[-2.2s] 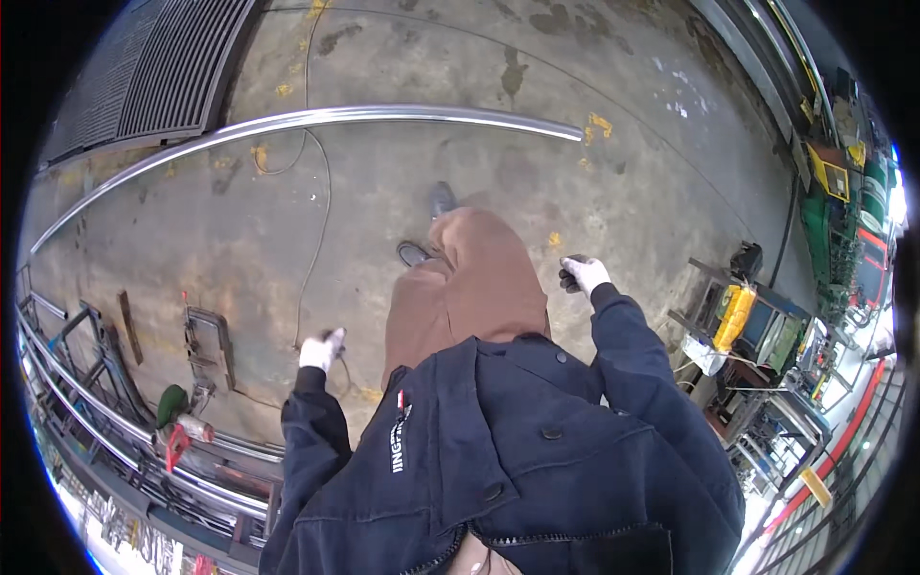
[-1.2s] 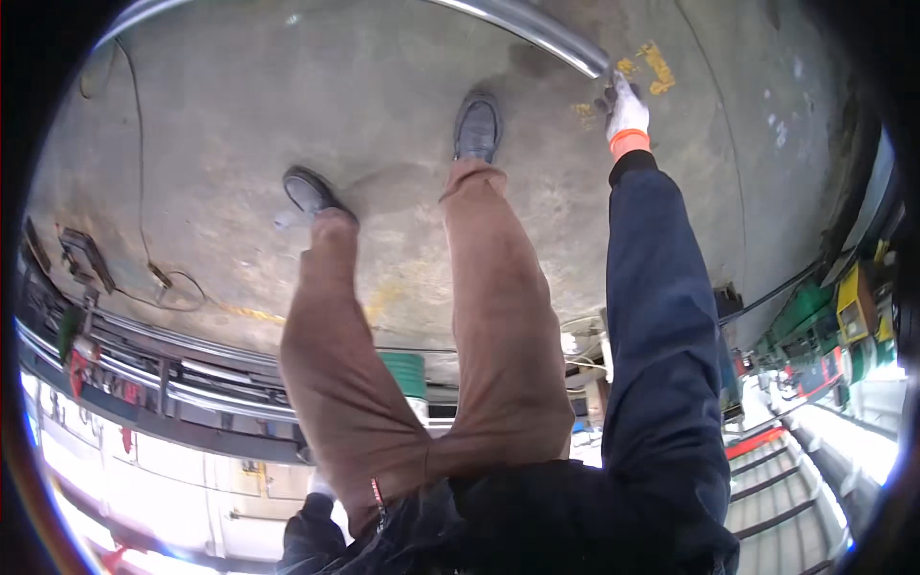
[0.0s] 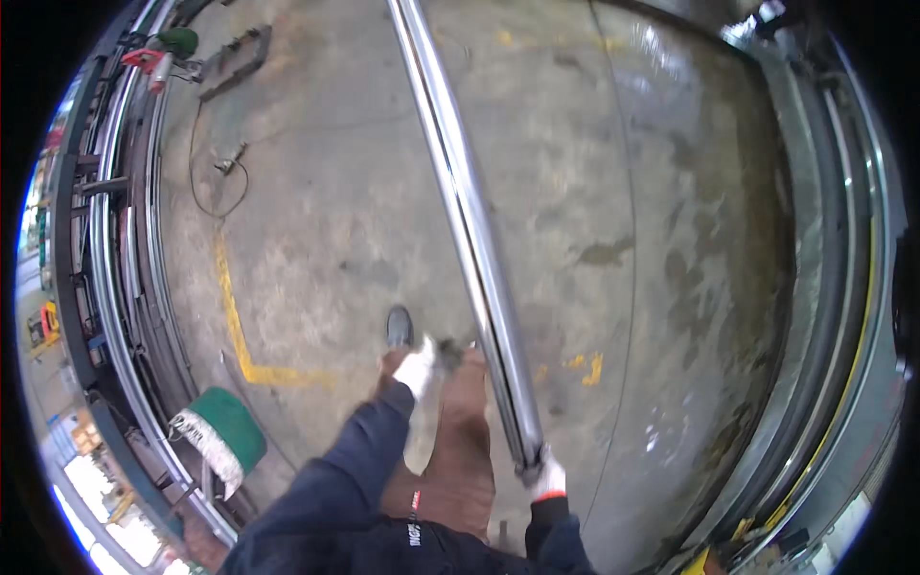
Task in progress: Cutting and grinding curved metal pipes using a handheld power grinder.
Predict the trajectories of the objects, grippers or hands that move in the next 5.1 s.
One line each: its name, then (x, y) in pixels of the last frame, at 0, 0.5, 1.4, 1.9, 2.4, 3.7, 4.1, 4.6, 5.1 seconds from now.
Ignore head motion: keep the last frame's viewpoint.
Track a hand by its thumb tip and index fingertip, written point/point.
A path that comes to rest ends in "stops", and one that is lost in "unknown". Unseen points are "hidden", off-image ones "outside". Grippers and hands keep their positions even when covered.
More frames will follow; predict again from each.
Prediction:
pair of long shiny steel pipes: (438, 122) (347, 71) (162, 195) (179, 259) (148, 216) (155, 266) (134, 262) (164, 309) (207, 337)
left hand: (435, 339)/(445, 351) (380, 349)/(431, 356) (223, 389)/(258, 392) (193, 395)/(230, 408) (213, 428)/(241, 441) (227, 450)/(248, 463) (215, 461)/(235, 472) (244, 498)/(260, 509) (263, 480)/(274, 483)
right hand: (551, 447)/(539, 446) (484, 477)/(464, 474) (202, 297)/(219, 301) (184, 156)/(207, 166) (172, 196)/(199, 196) (168, 317)/(180, 322) (149, 289)/(163, 293) (178, 373)/(191, 371) (222, 410)/(233, 408)

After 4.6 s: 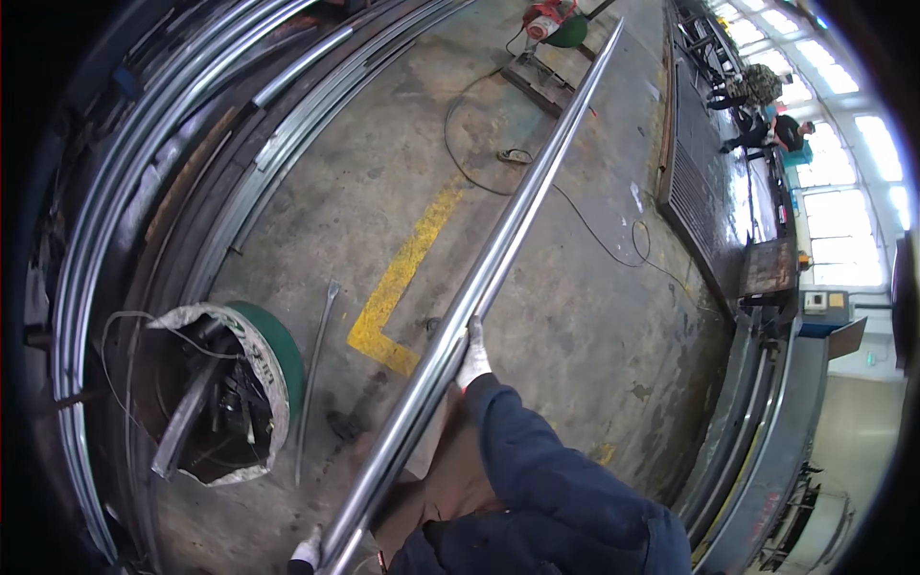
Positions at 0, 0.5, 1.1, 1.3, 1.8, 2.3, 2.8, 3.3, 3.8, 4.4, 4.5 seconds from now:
pair of long shiny steel pipes: (506, 237) (449, 286) (424, 293) (420, 292) (428, 295) (436, 258) (491, 179) (553, 103) (558, 98) (552, 92) (548, 94)
left hand: (316, 526)/(317, 542) (303, 495)/(303, 501) (289, 477)/(287, 482) (289, 474)/(286, 481) (308, 459)/(308, 470) (311, 482)/(305, 487) (404, 399)/(387, 408) (500, 236)/(477, 255) (563, 133)/(541, 149) (587, 118)/(578, 130) (582, 117)/(574, 129)
right hand: (479, 320)/(450, 322) (380, 387)/(373, 389) (352, 367)/(350, 370) (354, 364)/(351, 368) (370, 369)/(369, 374) (373, 374)/(378, 373) (584, 259)/(566, 257) (682, 221)/(666, 223) (689, 182)/(681, 186) (660, 82)/(656, 86) (652, 80)/(648, 84)

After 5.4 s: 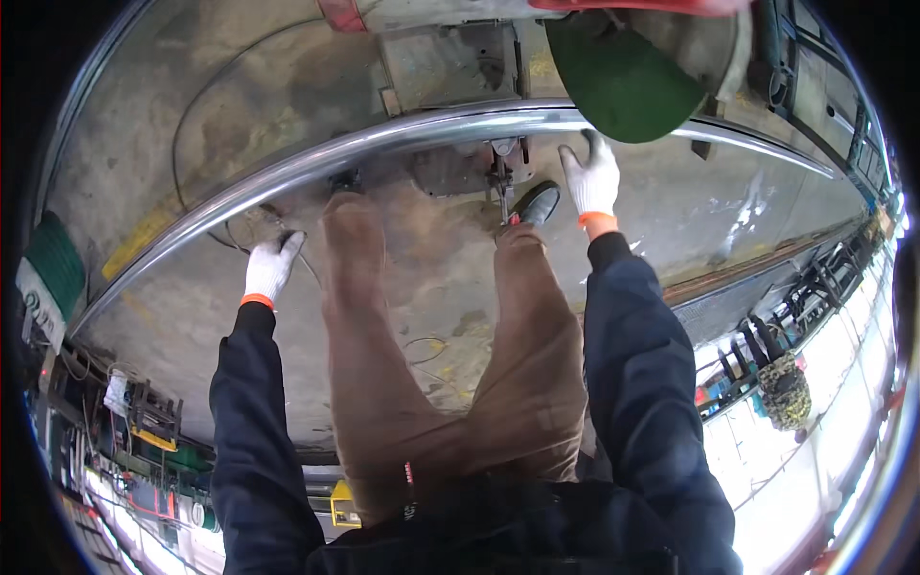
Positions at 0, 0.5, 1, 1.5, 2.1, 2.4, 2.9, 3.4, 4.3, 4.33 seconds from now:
pair of long shiny steel pipes: (453, 125) (394, 138) (368, 154) (406, 163) (437, 157) (442, 147) (449, 118) (455, 117) (458, 107) (453, 107)
vise crank with red knob: (506, 210) (506, 210) (506, 210) (506, 210) (506, 210) (538, 217) (528, 216) (532, 214) (529, 209) (527, 208)
left hand: (300, 230)/(291, 230) (288, 202)/(280, 203) (269, 153)/(260, 168) (278, 162)/(263, 187) (283, 171)/(270, 191) (278, 165)/(269, 177) (280, 156)/(263, 167) (280, 150)/(274, 174) stops
right hand: (567, 149)/(586, 135) (490, 160)/(506, 146) (363, 152)/(350, 149) (372, 166)/(355, 155) (429, 189)/(431, 193) (532, 217)/(555, 210) (520, 229)/(529, 222) (529, 225)/(529, 219) (523, 216)/(535, 212) (522, 216)/(534, 211)

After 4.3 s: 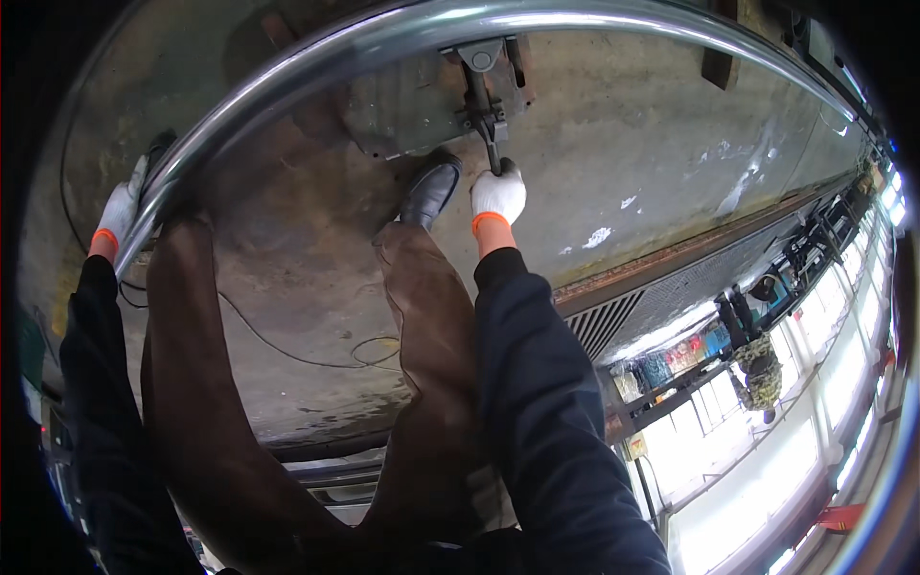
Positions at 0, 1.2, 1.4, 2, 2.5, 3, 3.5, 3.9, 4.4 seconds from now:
pair of long shiny steel pipes: (374, 39) (349, 52) (323, 72) (279, 109) (257, 120) (307, 112) (334, 108) (341, 92) (341, 77)
vise crank with red knob: (494, 158) (501, 171) (488, 184) (508, 187) (493, 169) stops
left hand: (142, 160)/(150, 191) (146, 155)/(150, 187) (148, 163)/(148, 197) (117, 231)/(116, 228) (160, 188)/(146, 174) (125, 211)/(131, 232) (131, 228)/(142, 214) (157, 180)/(168, 168) (257, 73)/(243, 100)
right hand: (488, 171)/(505, 162) (516, 189)/(515, 172) (480, 208)/(479, 197) (508, 208)/(512, 198) (351, 172)/(357, 167) (271, 144)/(248, 134) (258, 146)/(235, 132) (352, 85)/(323, 66) (272, 168)/(274, 188)

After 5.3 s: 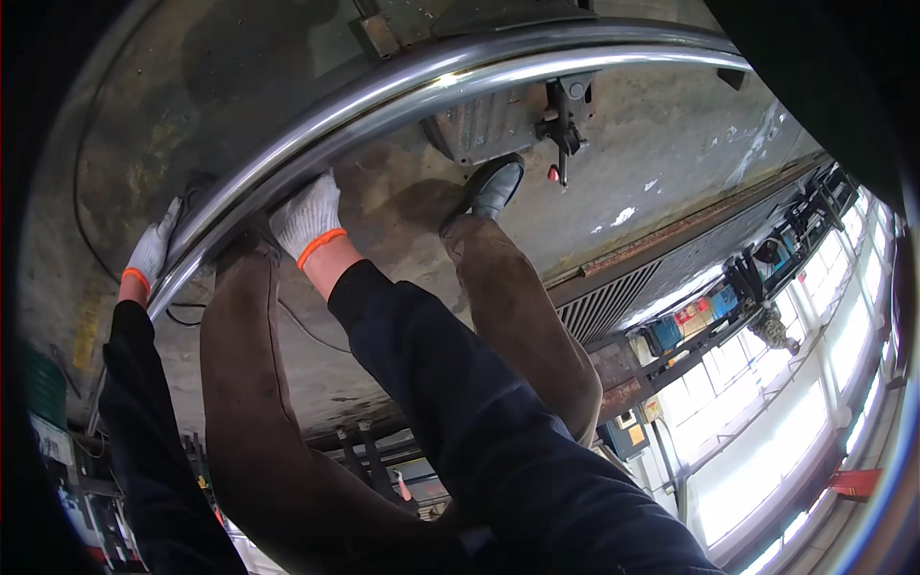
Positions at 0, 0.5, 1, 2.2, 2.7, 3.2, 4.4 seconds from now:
pair of long shiny steel pipes: (395, 95) (422, 80) (428, 68) (417, 68) (398, 91) (345, 105) (438, 66)
vise crank with red knob: (559, 172) (559, 172) (559, 172) (560, 131) (567, 161) (554, 172) (554, 172)
left hand: (171, 207)/(172, 220) (241, 135)/(229, 146) (309, 82)/(278, 122) (307, 84)/(269, 113) (296, 172)/(284, 138) (304, 166)/(293, 122) (240, 241)/(208, 168)
right hand: (323, 148)/(285, 136) (437, 109)/(390, 95) (442, 91)/(427, 100) (546, 129)/(568, 127) (579, 190)/(589, 175) (594, 205)/(599, 184) (831, 328)/(858, 271)

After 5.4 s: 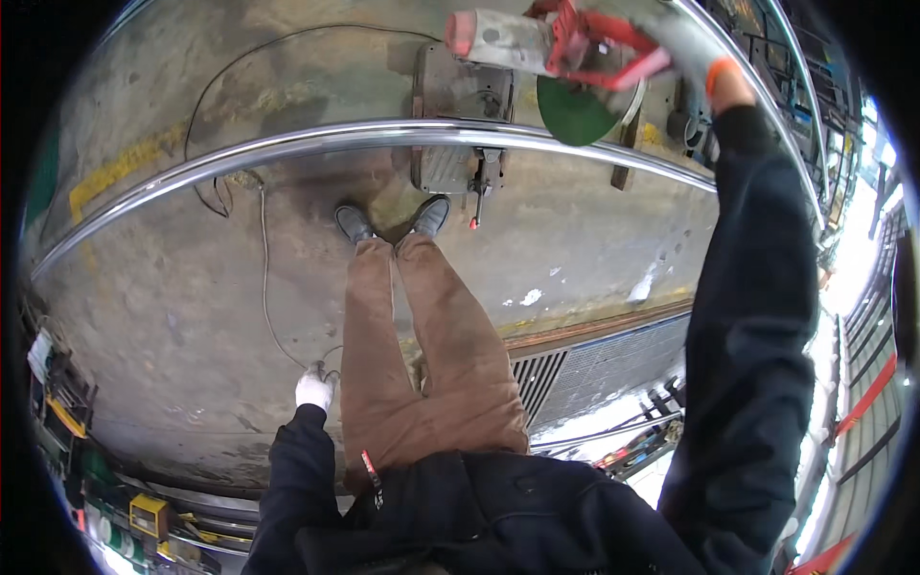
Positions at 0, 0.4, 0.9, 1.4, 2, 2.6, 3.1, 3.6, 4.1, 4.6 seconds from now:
chop saw with red handle and green disc: (575, 55) (554, 109) (555, 111) (554, 116) (548, 123) (548, 123) (543, 121) (543, 118) (542, 115) (550, 113)
left hand: (334, 375)/(321, 365) (315, 379)/(303, 371) (323, 375)/(311, 367) (317, 373)/(304, 364) (321, 373)/(308, 364) (323, 376)/(308, 367) (322, 372)/(307, 364) (309, 371)/(292, 361) (319, 363)/(301, 354) (323, 360)/(307, 352)
right hand: (642, 22)/(636, 36) (569, 147)/(577, 153) (572, 145)/(572, 156) (561, 156)/(567, 167) (551, 165)/(552, 168) (551, 169)/(553, 167) (546, 171)/(548, 162) (543, 170)/(544, 169) (546, 172)/(547, 169) (551, 175)/(552, 169)

